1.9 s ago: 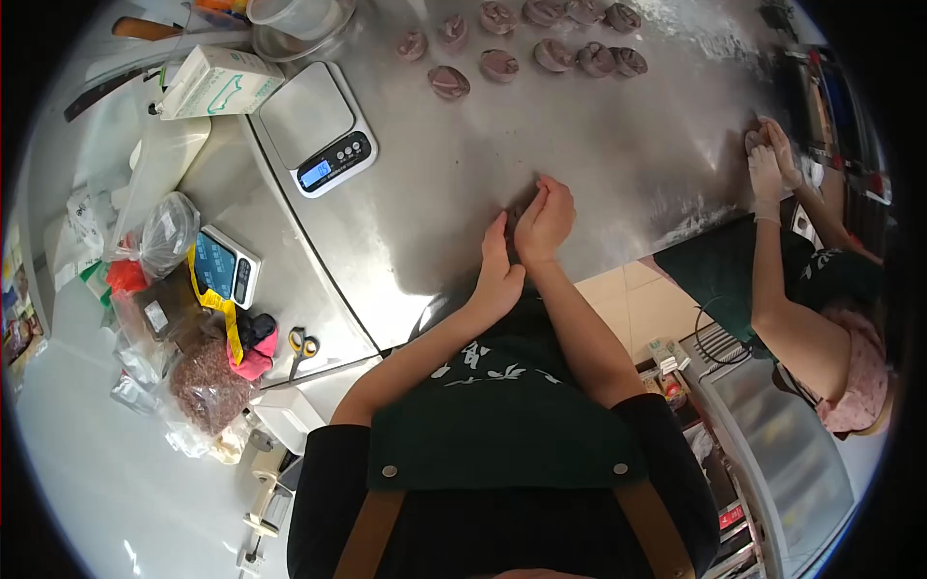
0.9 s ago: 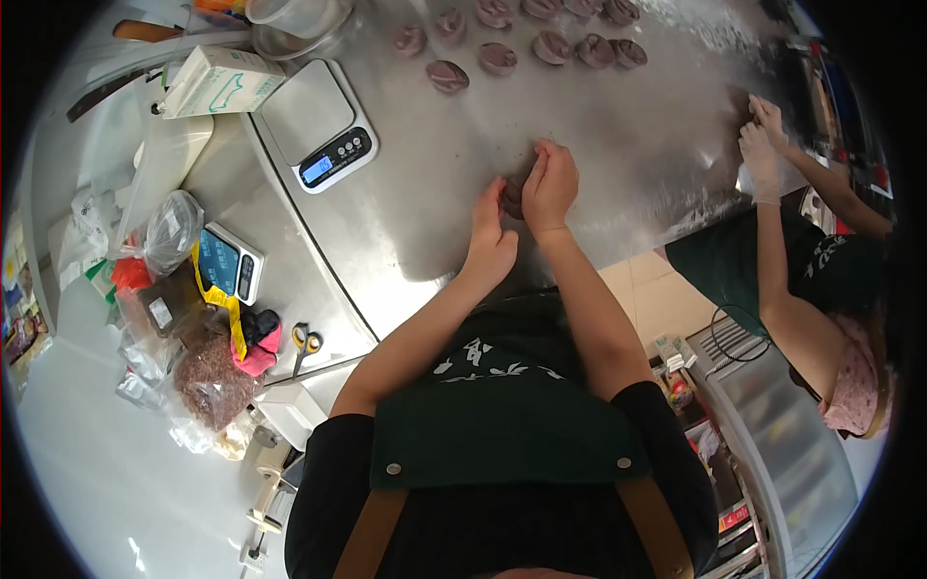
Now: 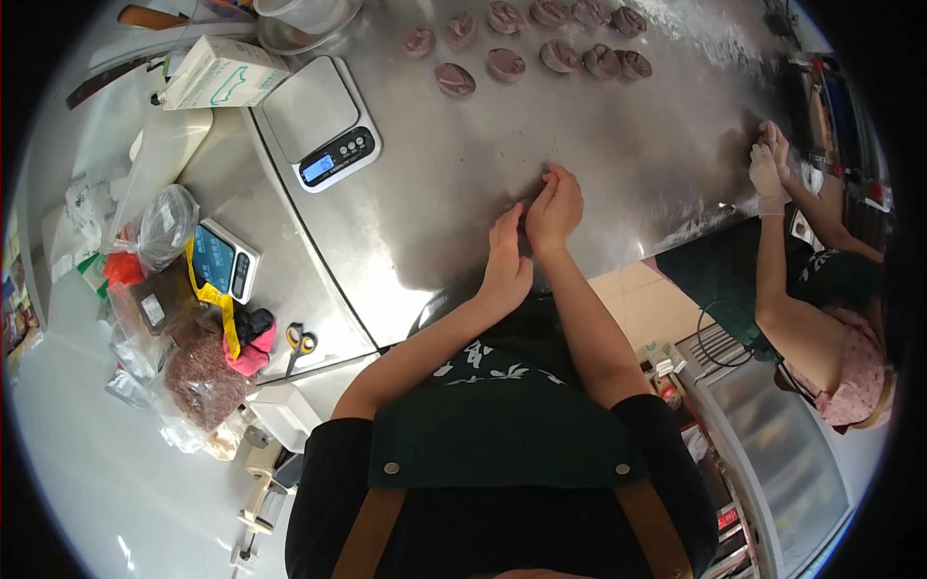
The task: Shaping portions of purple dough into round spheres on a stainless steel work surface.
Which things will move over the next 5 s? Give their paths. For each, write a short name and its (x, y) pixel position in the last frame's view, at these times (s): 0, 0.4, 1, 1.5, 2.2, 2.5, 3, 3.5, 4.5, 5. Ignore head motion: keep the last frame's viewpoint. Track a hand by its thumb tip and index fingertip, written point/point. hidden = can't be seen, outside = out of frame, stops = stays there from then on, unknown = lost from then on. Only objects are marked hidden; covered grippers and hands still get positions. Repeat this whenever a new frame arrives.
purple dough ball: (524, 232) (521, 216) (519, 215) (522, 205) (523, 224) (524, 233) (518, 200) (516, 202) (521, 229) (518, 208)
left hand: (516, 253)/(517, 204) (511, 244)/(511, 196) (510, 251)/(514, 202) (506, 237)/(505, 186) (506, 247)/(516, 198) (505, 266)/(510, 216) (506, 242)/(499, 186) (504, 221)/(507, 170) (508, 254)/(514, 205) (512, 247)/(511, 190)
right hand: (553, 178)/(551, 167) (550, 173)/(548, 163) (548, 177)/(545, 166) (553, 176)/(550, 165) (554, 189)/(550, 178) (557, 204)/(555, 189) (558, 160)/(554, 145) (545, 165)/(542, 150) (548, 199)/(548, 182) (541, 161)/(541, 148)

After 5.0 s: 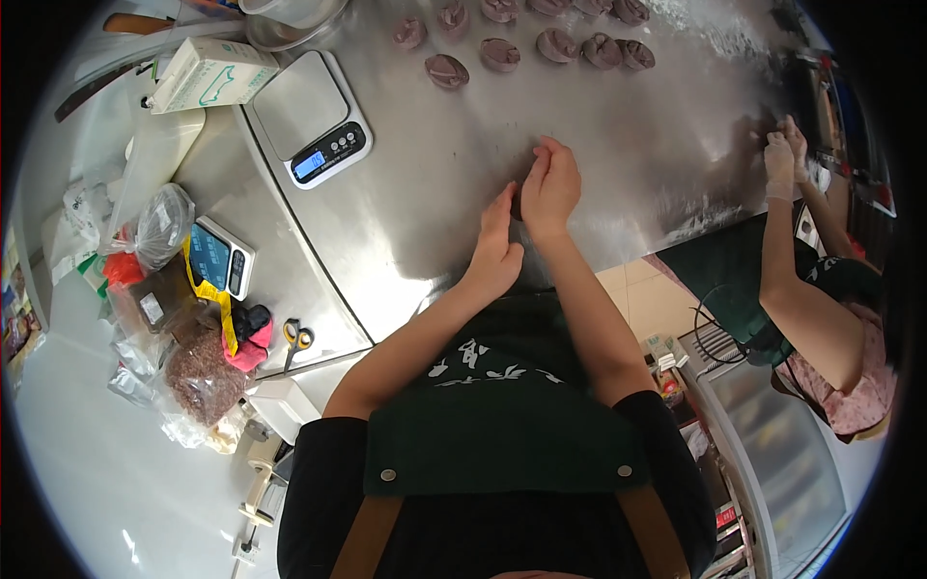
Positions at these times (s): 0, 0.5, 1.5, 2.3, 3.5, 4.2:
purple dough ball: (517, 204) (522, 210) (521, 197) (527, 213) (525, 202) (527, 235)
left hand: (511, 244)/(509, 185) (512, 239)/(521, 186) (507, 228)/(504, 174) (517, 254)/(519, 200) (509, 223)/(515, 169) (515, 267)/(520, 214)
right hand: (541, 155)/(542, 141) (546, 170)/(547, 155) (553, 172)/(552, 154) (556, 180)/(557, 161) (560, 165)/(561, 150) (560, 186)/(561, 172)

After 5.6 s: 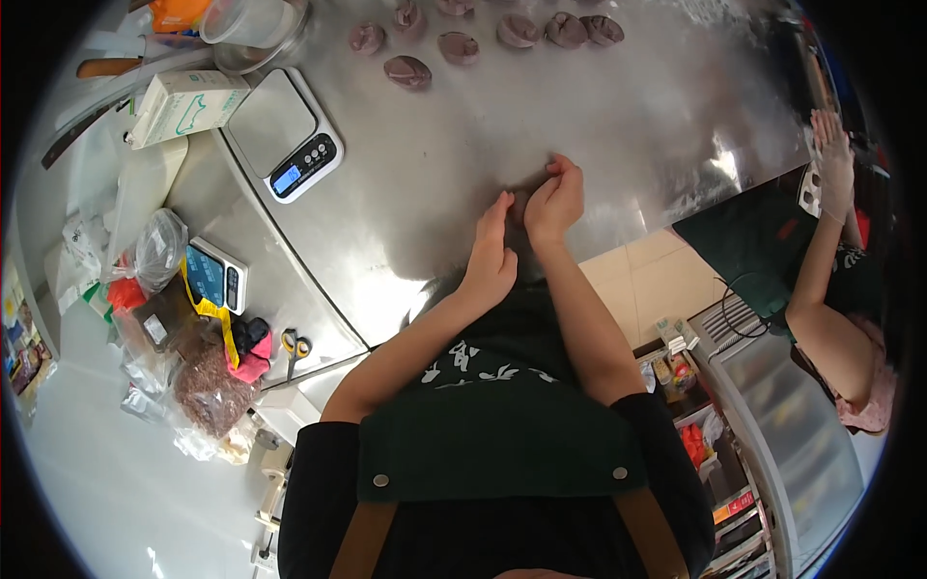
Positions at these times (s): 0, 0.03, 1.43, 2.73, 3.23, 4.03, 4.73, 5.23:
purple dough ball: (520, 208) (521, 205) (505, 192) (509, 193) (519, 209) (516, 190) (524, 207) (525, 223)
left hand: (504, 246)/(505, 189) (503, 249)/(504, 192) (492, 218)/(491, 166) (494, 234)/(491, 178) (505, 247)/(504, 193) (505, 234)/(501, 176) (507, 245)/(511, 190) (508, 257)/(516, 203)
right hand: (556, 172)/(554, 154) (558, 176)/(556, 158) (540, 162)/(532, 143) (549, 156)/(546, 139) (561, 173)/(559, 156) (558, 160)/(554, 144) (561, 170)/(556, 156) (560, 181)/(556, 165)

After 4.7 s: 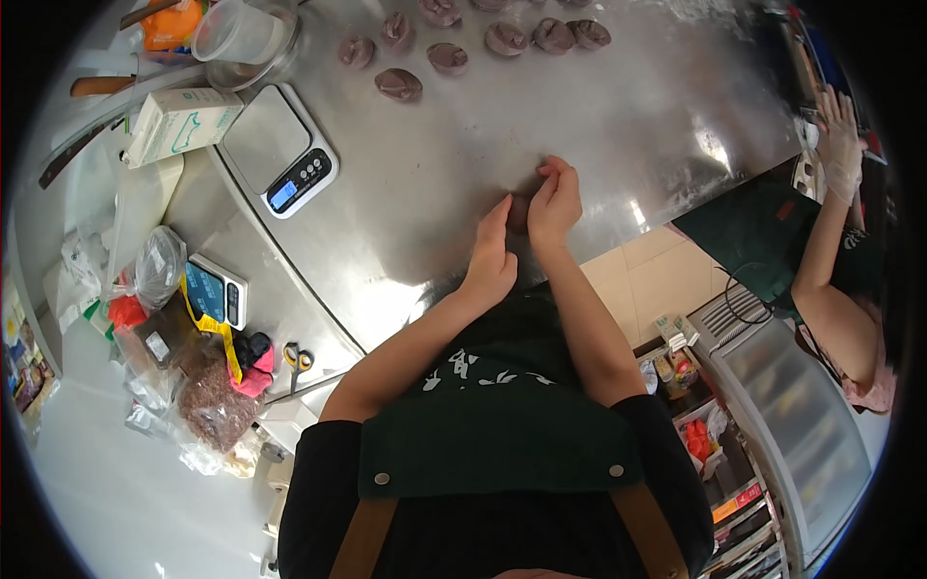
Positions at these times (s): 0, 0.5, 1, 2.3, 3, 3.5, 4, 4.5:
purple dough ball: (520, 213) (522, 229) (524, 238) (517, 225) (516, 207) (516, 213) (520, 229) (515, 242)
left hand: (504, 251)/(506, 197) (506, 263)/(512, 209) (510, 264)/(518, 211) (504, 261)/(507, 206) (505, 252)/(500, 196) (504, 245)/(504, 188) (504, 262)/(506, 205) (521, 265)/(503, 221)
right hand: (555, 175)/(550, 160) (555, 185)/(550, 170) (559, 195)/(556, 176) (546, 184)/(545, 162) (549, 166)/(547, 145) (546, 177)/(546, 155) (553, 186)/(551, 166) (544, 203)/(542, 181)

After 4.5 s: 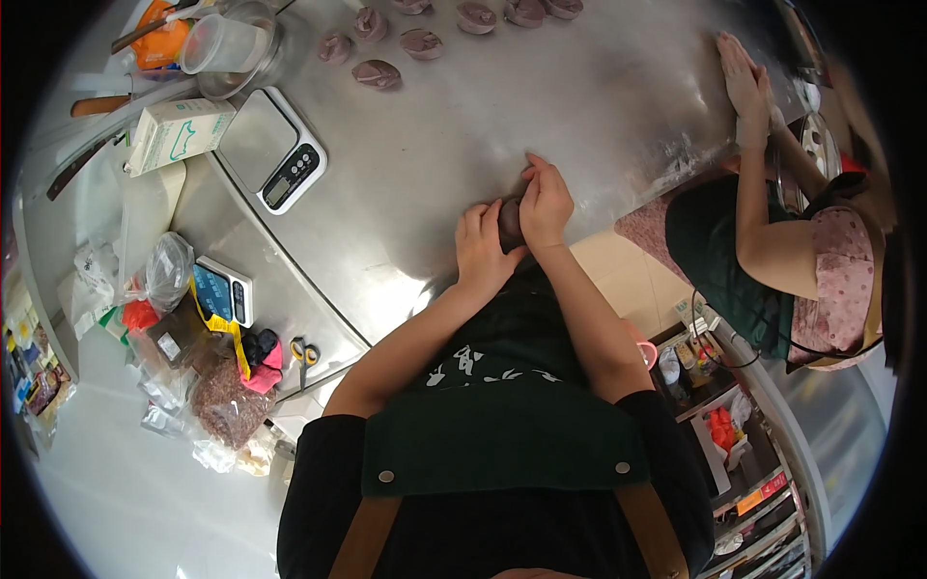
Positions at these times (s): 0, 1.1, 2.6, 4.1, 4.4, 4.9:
purple dough ball: (511, 221) (474, 202) (438, 273) (460, 302) (449, 299) (439, 302)
left hand: (520, 246)/(498, 200) (423, 214)/(474, 161) (351, 273)/(449, 199) (362, 305)/(483, 252) (355, 288)/(461, 220) (354, 308)/(452, 221)
right hand: (537, 179)/(533, 157) (464, 210)/(451, 168) (427, 287)/(398, 204) (462, 348)/(395, 297) (427, 325)/(403, 291) (425, 326)/(393, 285)

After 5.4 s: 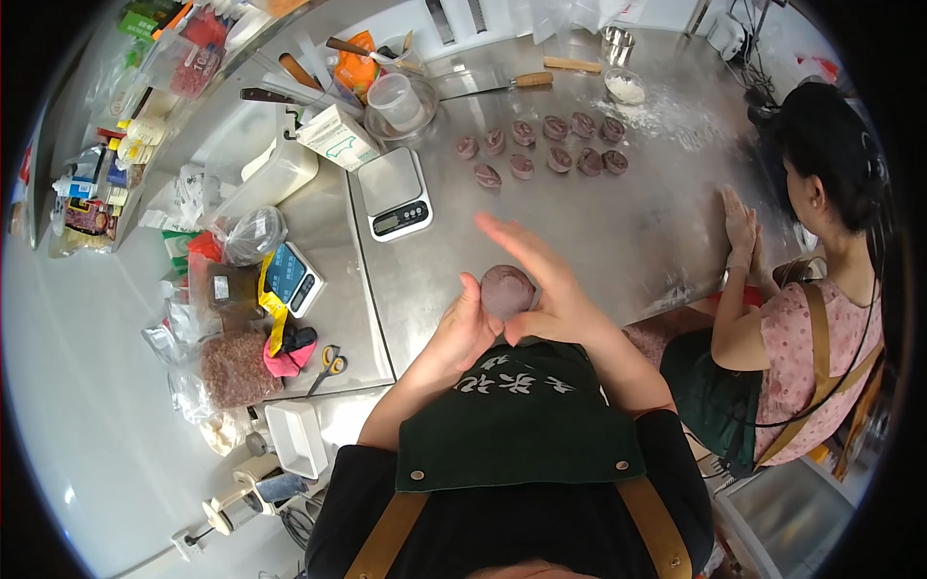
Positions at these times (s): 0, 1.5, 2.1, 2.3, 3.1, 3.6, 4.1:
purple dough ball: (505, 291) (495, 294) (500, 293) (493, 294) (499, 283) (500, 278) (503, 265)
left hand: (455, 269)/(526, 275) (447, 285)/(516, 268) (448, 282)/(517, 282) (440, 277)/(502, 284) (460, 273)/(516, 275) (507, 284)/(489, 265) (505, 266)/(493, 248)
right hand: (505, 274)/(490, 245) (482, 300)/(466, 264) (488, 295)/(472, 255) (491, 285)/(472, 269) (519, 248)/(484, 254) (511, 285)/(513, 270) (512, 283)/(524, 260)

